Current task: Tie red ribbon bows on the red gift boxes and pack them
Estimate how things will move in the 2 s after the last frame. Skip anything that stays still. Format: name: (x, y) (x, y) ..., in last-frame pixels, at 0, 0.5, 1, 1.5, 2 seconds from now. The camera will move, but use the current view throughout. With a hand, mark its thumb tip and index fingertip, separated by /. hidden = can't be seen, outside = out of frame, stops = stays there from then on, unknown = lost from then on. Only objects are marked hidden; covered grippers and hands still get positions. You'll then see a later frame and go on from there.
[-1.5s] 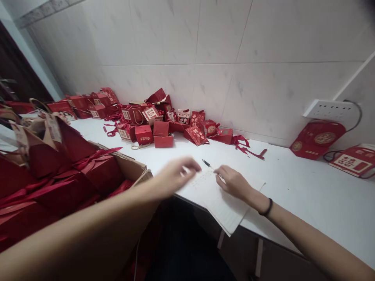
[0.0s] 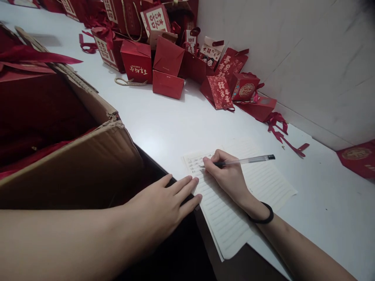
clear pen with black grip and cap: (239, 162) (235, 162) (235, 160) (241, 156) (230, 173)
left hand: (161, 226)/(199, 200) (165, 228)/(200, 200) (164, 227)/(201, 200) (175, 224)/(199, 197) (176, 154)/(186, 140)
right hand: (204, 159)/(214, 169) (205, 161)/(215, 172) (205, 160)/(216, 170) (212, 147)/(213, 161) (204, 150)/(197, 163)

